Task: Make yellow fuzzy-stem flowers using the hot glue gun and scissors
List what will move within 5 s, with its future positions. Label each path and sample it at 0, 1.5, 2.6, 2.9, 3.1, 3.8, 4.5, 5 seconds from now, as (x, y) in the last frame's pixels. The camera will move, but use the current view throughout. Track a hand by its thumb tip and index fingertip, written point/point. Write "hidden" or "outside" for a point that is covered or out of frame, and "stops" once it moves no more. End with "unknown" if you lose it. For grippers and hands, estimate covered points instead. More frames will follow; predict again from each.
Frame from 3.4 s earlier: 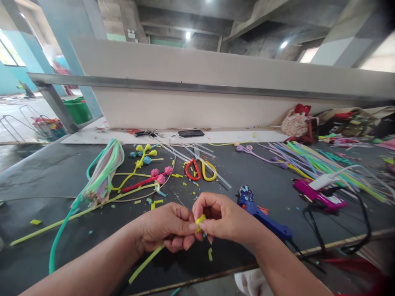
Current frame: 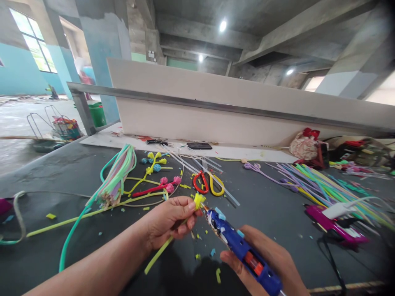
blue hot glue gun: (242, 248) (246, 248) (236, 253) (244, 251) (242, 255) (237, 257) (236, 256) (245, 253)
right hand: (229, 259)/(231, 251) (230, 250)/(242, 259) (224, 255)/(239, 263) (229, 252)/(244, 262) (229, 253)/(241, 261) (222, 259)/(238, 265) (224, 258)/(239, 263) (226, 254)/(242, 261)

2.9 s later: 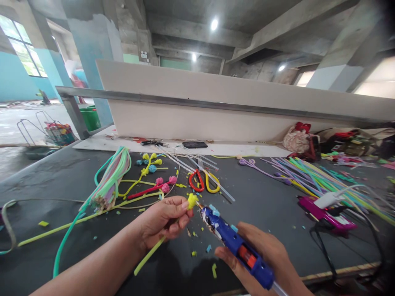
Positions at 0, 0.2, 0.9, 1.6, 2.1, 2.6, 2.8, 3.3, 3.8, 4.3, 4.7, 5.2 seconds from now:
yellow fuzzy-stem flower: (191, 202) (191, 202) (192, 201) (190, 202) (189, 198) (191, 202) (192, 202) (190, 200) (189, 199) (171, 180) (162, 172) (168, 179)
blue hot glue gun: (235, 243) (232, 248) (229, 250) (227, 249) (236, 245) (228, 244) (231, 243) (224, 244) (242, 221) (267, 226) (266, 229) (266, 229)
short yellow fuzzy-stem piece: (181, 186) (181, 186) (181, 186) (181, 186) (181, 186) (181, 186) (181, 186) (181, 186) (181, 186) (181, 186) (181, 186) (188, 196)
left hand: (189, 205)/(188, 214) (190, 205)/(188, 213) (190, 204)/(187, 214) (189, 204)/(187, 214) (187, 204)/(186, 211) (190, 205)/(188, 214) (191, 204)/(189, 215) (191, 202)/(188, 214) (187, 203)/(187, 211) (174, 187)/(173, 195) (163, 176)/(162, 182) (170, 181)/(171, 189)
right hand: (221, 245)/(236, 254) (221, 246)/(233, 254) (215, 253)/(231, 258) (217, 252)/(232, 256) (219, 248)/(234, 254) (217, 244)/(232, 251) (218, 242)/(232, 249) (214, 250)/(231, 258) (235, 230)/(246, 234) (273, 236)/(268, 219) (201, 189)/(199, 191) (184, 183)/(184, 190)

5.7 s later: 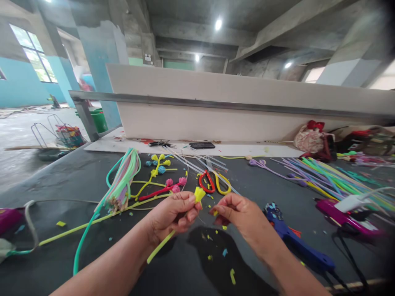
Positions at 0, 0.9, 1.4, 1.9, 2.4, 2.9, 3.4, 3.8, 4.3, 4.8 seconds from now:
yellow fuzzy-stem flower: (198, 195) (210, 213) (212, 217) (211, 216) (210, 217) (208, 208) (195, 193) (196, 193) (203, 207) (207, 213)
short yellow fuzzy-stem piece: (215, 214) (214, 223) (215, 222) (212, 222) (212, 223) hidden hidden hidden hidden hidden
short yellow fuzzy-stem piece: hidden (201, 204) (201, 204) (201, 204) (201, 204) (201, 204) (201, 204) (199, 208) (215, 210) (213, 217)
left hand: (197, 199)/(198, 208) (211, 215)/(207, 228) (213, 217)/(209, 231) (211, 217)/(208, 231) (211, 219)/(206, 231) (208, 211)/(204, 223) (195, 195)/(195, 205) (195, 196)/(194, 206) (205, 209)/(200, 219) (208, 215)/(200, 224)
right hand: (215, 206)/(219, 210) (224, 221)/(224, 226) (222, 217)/(223, 227) (218, 218)/(224, 224) (222, 216)/(224, 228) (218, 217)/(220, 225) (228, 215)/(224, 221) (204, 207)/(203, 210) (221, 208)/(216, 211) (216, 214)/(215, 223)

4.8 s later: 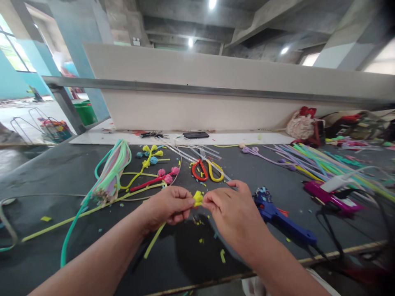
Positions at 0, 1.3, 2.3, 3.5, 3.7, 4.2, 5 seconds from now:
yellow fuzzy-stem flower: (197, 199) (196, 197) (196, 205) (200, 213) (202, 208) (201, 208) (207, 210)
left hand: (199, 200)/(191, 209) (200, 195)/(191, 208) (200, 206)/(190, 218) (203, 213)/(199, 226) (202, 215)/(198, 204) (201, 212)/(200, 212) (205, 208)/(201, 209)
right hand: (207, 199)/(206, 207) (205, 197)/(204, 205) (205, 203)/(205, 210) (199, 213)/(202, 209) (204, 207)/(206, 203) (200, 209)/(204, 204) (211, 216)/(210, 204)

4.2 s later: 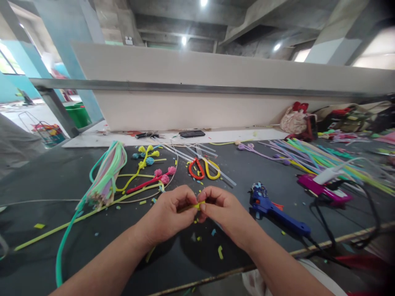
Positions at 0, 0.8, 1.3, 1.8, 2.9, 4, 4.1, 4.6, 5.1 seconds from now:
yellow fuzzy-stem flower: (197, 206) (203, 209) (200, 205) (203, 193) (167, 168) (184, 180) (186, 180) (191, 180) (194, 181)
blue hot glue gun: (275, 211) (275, 211) (275, 211) (275, 211) (275, 211) (269, 207) (269, 206) (251, 213) (223, 222)
short yellow fuzzy-stem piece: hidden hidden hidden hidden (172, 200) (210, 216) stops
left hand: (198, 211)/(197, 210) (201, 207)/(198, 207) (197, 203)/(191, 203) (204, 202)/(198, 194) (164, 172)/(162, 168) (184, 183)/(180, 181) (185, 183)/(180, 182) (189, 185)/(186, 182) (193, 185)/(187, 183)
right hand: (196, 207)/(200, 202) (207, 214)/(206, 202) (210, 223)/(203, 197) (220, 200)/(218, 185) (181, 196)/(179, 200) (280, 220)/(268, 198) (283, 218)/(269, 198) (250, 218)/(246, 210) (230, 224)/(228, 230)

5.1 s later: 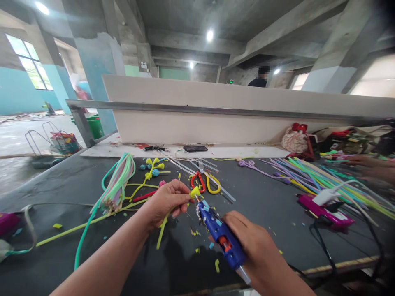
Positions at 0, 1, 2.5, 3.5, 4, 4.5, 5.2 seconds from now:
yellow fuzzy-stem flower: (194, 193) (195, 195) (194, 195) (190, 191) (187, 186) (183, 181) (191, 189)
blue hot glue gun: (219, 233) (218, 231) (217, 229) (273, 228) (270, 238) stops
left hand: (194, 197)/(188, 195) (194, 198)/(187, 197) (192, 200)/(187, 197) (190, 194)/(184, 193) (184, 190)/(180, 189) (181, 186)/(177, 185) (189, 192)/(184, 191)
right hand: (225, 235)/(223, 241) (221, 234)/(225, 239) (219, 234)/(224, 238) (277, 238)/(270, 222) (254, 216)/(247, 209) (194, 209)/(189, 212) (214, 209)/(206, 209)

